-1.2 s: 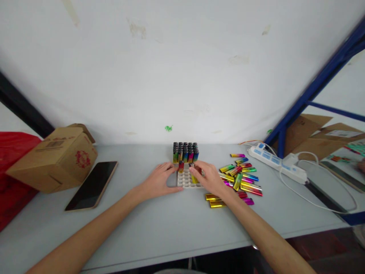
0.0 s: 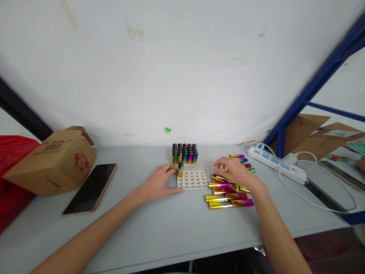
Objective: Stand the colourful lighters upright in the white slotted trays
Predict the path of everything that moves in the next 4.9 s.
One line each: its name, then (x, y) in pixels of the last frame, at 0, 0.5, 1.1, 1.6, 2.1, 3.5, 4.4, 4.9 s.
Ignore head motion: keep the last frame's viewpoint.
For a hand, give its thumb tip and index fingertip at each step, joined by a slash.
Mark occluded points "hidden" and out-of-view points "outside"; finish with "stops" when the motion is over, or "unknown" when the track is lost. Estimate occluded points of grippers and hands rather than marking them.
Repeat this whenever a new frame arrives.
silver and yellow lighter: hidden (216, 161) (203, 165) (203, 166) (200, 165) (180, 173) stops
copper-gold lighter: (218, 205) (218, 205) (218, 205) (218, 205) (218, 205) (218, 205) (209, 158) (193, 163)
right hand: (213, 170)/(213, 170) (212, 162)/(212, 166) (195, 165)/(206, 175) (195, 164)/(205, 174) (194, 163)/(196, 169) (219, 200)/(214, 195) (206, 152)/(208, 157) (187, 160)/(192, 171)

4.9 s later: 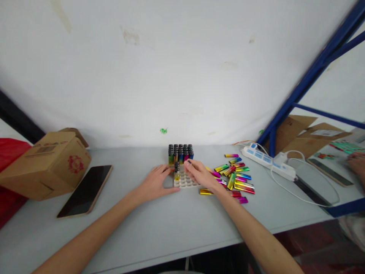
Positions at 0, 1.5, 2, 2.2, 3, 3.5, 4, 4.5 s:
copper-gold lighter: (189, 163) (189, 159) (179, 177) stops
pink and yellow lighter: (214, 173) (214, 173) (214, 173) (214, 173) (214, 173) (208, 152) (190, 164) (193, 169)
right hand: (182, 161)/(188, 171) (188, 159)/(184, 167) (175, 177)/(177, 175) (175, 181)/(179, 179) (215, 170)/(214, 169) (209, 155)/(208, 154) (188, 157)/(187, 165) (183, 166)/(192, 177)

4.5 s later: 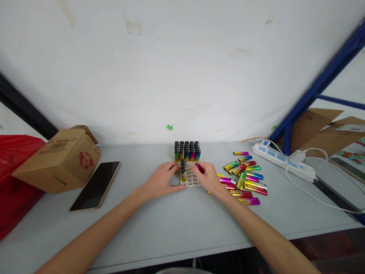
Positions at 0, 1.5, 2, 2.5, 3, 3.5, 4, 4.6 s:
pink and yellow lighter: (200, 167) (192, 170) (186, 177) (177, 180) stops
green and yellow lighter: (231, 165) (231, 165) (231, 165) (230, 165) (230, 164) (212, 157) (204, 165) (207, 165)
right hand: (189, 163)/(199, 175) (189, 168)/(191, 173) (182, 180)/(189, 182) (205, 160)/(204, 165) (231, 166)/(226, 164) (209, 156)/(209, 155) (201, 157)/(202, 166) (198, 162)/(206, 171)

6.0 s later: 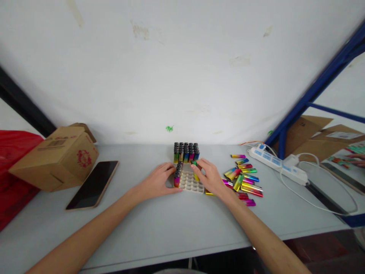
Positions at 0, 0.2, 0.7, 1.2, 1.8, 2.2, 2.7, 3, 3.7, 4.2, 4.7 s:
green and yellow lighter: (196, 170) (189, 168) (186, 167) stops
red and gold lighter: hidden hidden hidden hidden hidden (228, 166) (215, 153) (208, 166) (201, 170) (201, 170) (196, 168)
right hand: (192, 165)/(196, 172) (189, 167)/(193, 173) (185, 169)/(187, 170) (231, 165)/(234, 164) (227, 166)/(230, 164) (226, 167)/(227, 170) (208, 154)/(209, 160) (198, 161)/(207, 173) (191, 167)/(200, 177) (195, 168)/(200, 175) (192, 166)/(195, 174)

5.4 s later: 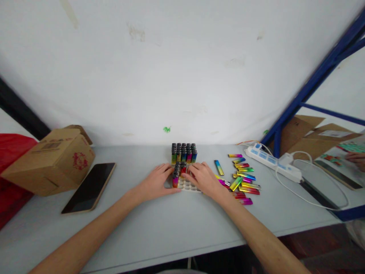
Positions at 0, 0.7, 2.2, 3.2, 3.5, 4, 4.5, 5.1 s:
blue and yellow lighter: (218, 167) (219, 155) (202, 164) (189, 171) (183, 171) stops
silver and yellow lighter: hidden hidden hidden hidden hidden hidden (218, 169) (205, 153)
right hand: (181, 174)/(188, 176) (214, 156)/(212, 155) (194, 163)/(202, 172) (185, 171)/(188, 176) (179, 175)/(185, 176) (219, 172)/(217, 172) (223, 170)/(221, 171) (208, 142)/(204, 148)

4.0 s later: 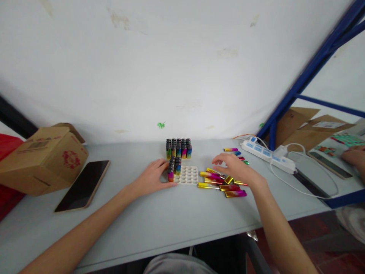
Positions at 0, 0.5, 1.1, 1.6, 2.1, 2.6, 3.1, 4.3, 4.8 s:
silver and yellow lighter: hidden (214, 163) (199, 147) (189, 161) (189, 161) (189, 162) (185, 173) (177, 174) (177, 172)
right hand: (214, 166)/(212, 166) (218, 164)/(216, 165) (201, 137)/(198, 143) (186, 150)/(192, 168) (186, 151)/(191, 170) (187, 151)/(189, 169) (179, 166)/(185, 169) (168, 177)/(179, 175) (218, 155)/(215, 156)

